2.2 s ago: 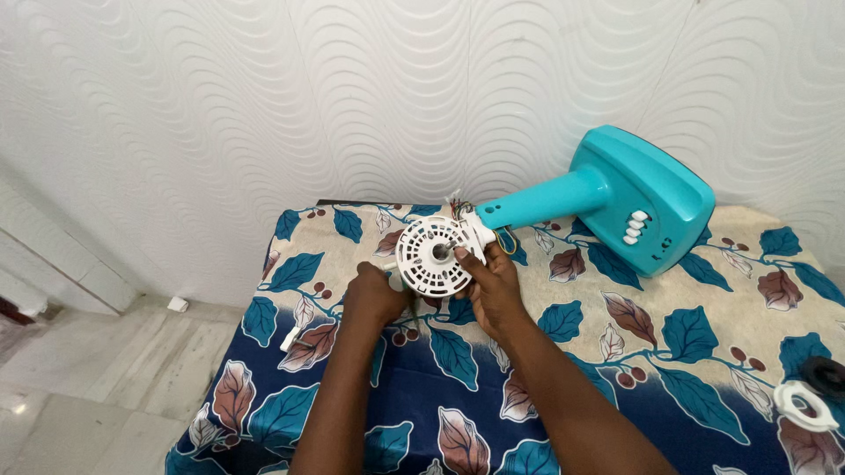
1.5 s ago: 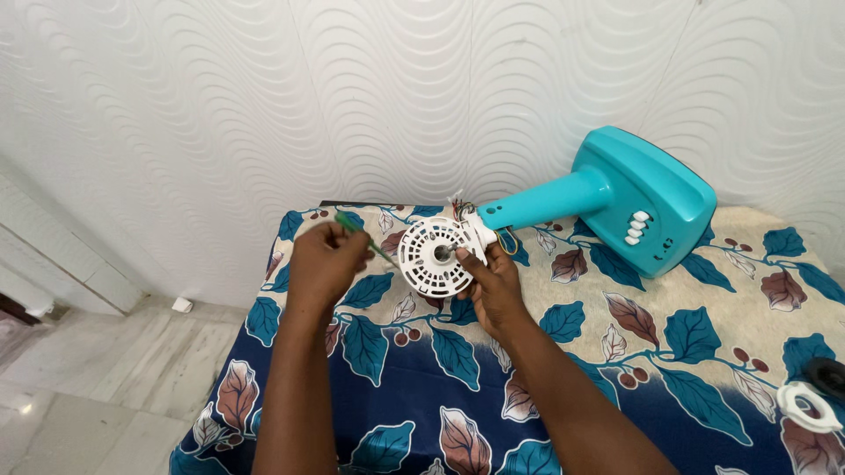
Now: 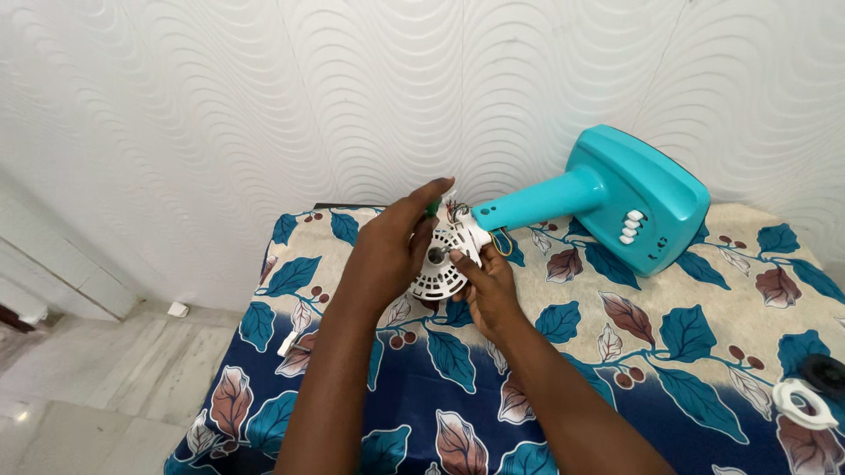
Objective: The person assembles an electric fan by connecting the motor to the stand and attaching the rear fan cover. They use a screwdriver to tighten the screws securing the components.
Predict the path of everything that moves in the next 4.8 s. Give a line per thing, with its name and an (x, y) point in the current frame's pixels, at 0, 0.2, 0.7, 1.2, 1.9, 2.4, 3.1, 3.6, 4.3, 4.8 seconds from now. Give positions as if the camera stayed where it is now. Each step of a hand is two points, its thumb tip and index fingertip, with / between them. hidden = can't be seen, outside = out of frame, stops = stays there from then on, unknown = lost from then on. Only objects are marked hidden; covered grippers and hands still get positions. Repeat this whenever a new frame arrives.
left hand: (435, 223)/(443, 175) (455, 227)/(452, 186) (444, 221)/(448, 191) (435, 215)/(437, 188) (426, 222)/(443, 191) (418, 220)/(435, 186) (445, 213)/(444, 188) (440, 213)/(442, 190) (419, 220)/(431, 186) (435, 213)/(435, 187)

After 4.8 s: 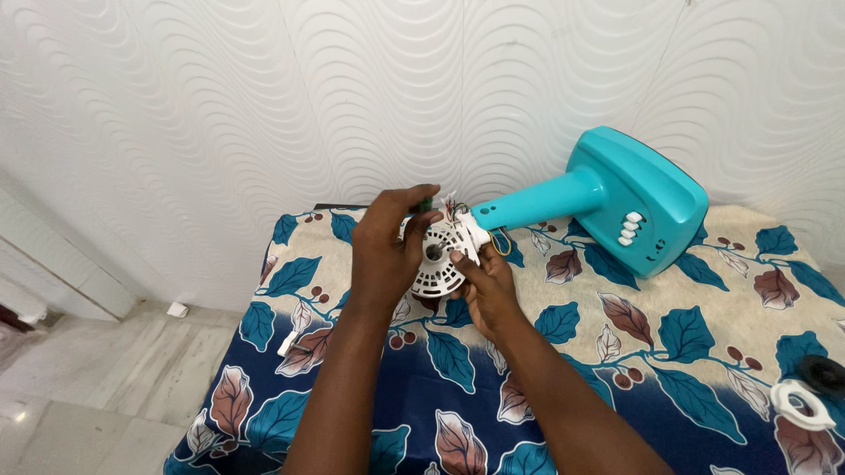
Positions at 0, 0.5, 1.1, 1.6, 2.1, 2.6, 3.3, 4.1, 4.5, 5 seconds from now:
left hand: (435, 214)/(435, 188) (434, 207)/(427, 184) (443, 213)/(418, 199) (442, 208)/(423, 187) (442, 212)/(426, 188) (445, 213)/(427, 190) (445, 212)/(428, 190) (437, 214)/(440, 186) (437, 215)/(436, 190) (417, 221)/(435, 186)

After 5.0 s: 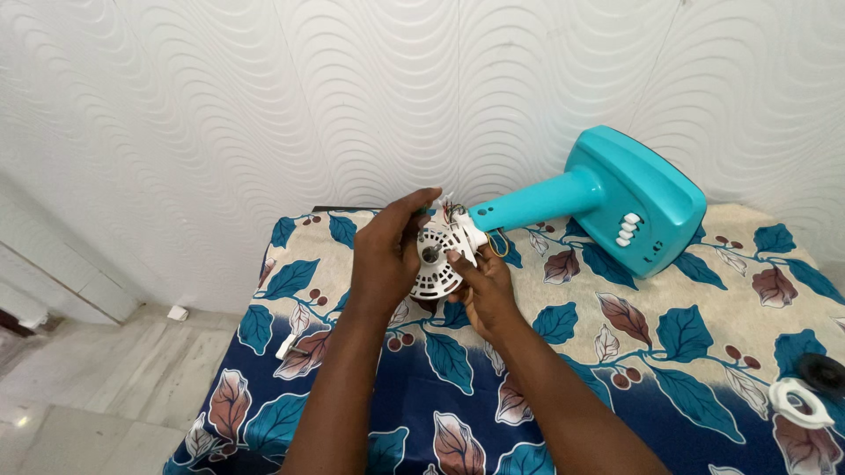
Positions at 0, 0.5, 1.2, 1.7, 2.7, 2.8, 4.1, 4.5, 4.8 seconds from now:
green-handled screwdriver: (420, 213) (420, 213) (425, 205) (423, 211) (415, 216) (414, 217) (371, 293) stops
left hand: (414, 224)/(431, 189) (433, 216)/(432, 190) (423, 216)/(433, 179) (443, 219)/(433, 184) (422, 220)/(424, 202) (421, 219)/(421, 203) (344, 351)/(336, 340) (360, 335)/(356, 332) (433, 307)/(438, 299)

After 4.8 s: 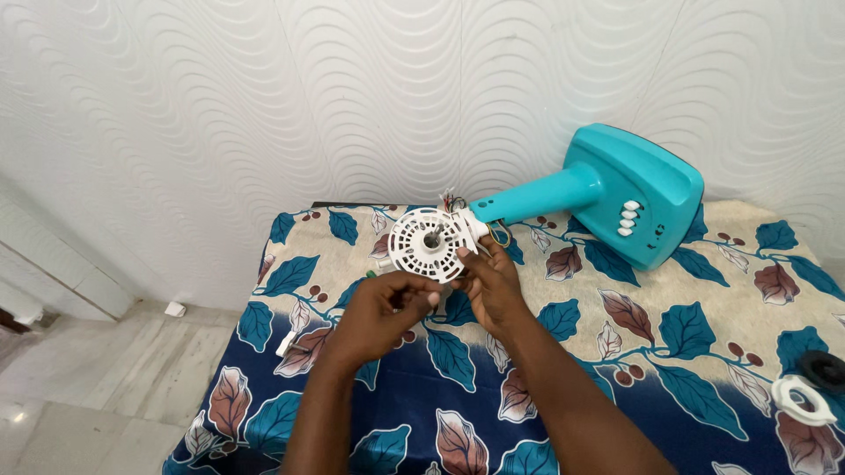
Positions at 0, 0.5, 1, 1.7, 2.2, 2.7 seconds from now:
small metal screw: (444, 286) (456, 270) (447, 254) (454, 248) (465, 249) (457, 247)
left hand: (435, 301)/(440, 294) (460, 274)/(453, 266) (454, 260)/(447, 255) (446, 268)/(409, 230) (450, 281)/(415, 233) (451, 285)/(418, 239)
right hand: (463, 249)/(467, 231) (461, 246)/(479, 241) (452, 270)/(450, 244) (454, 256)/(455, 244) (465, 257)/(471, 253) (465, 252)/(465, 245)

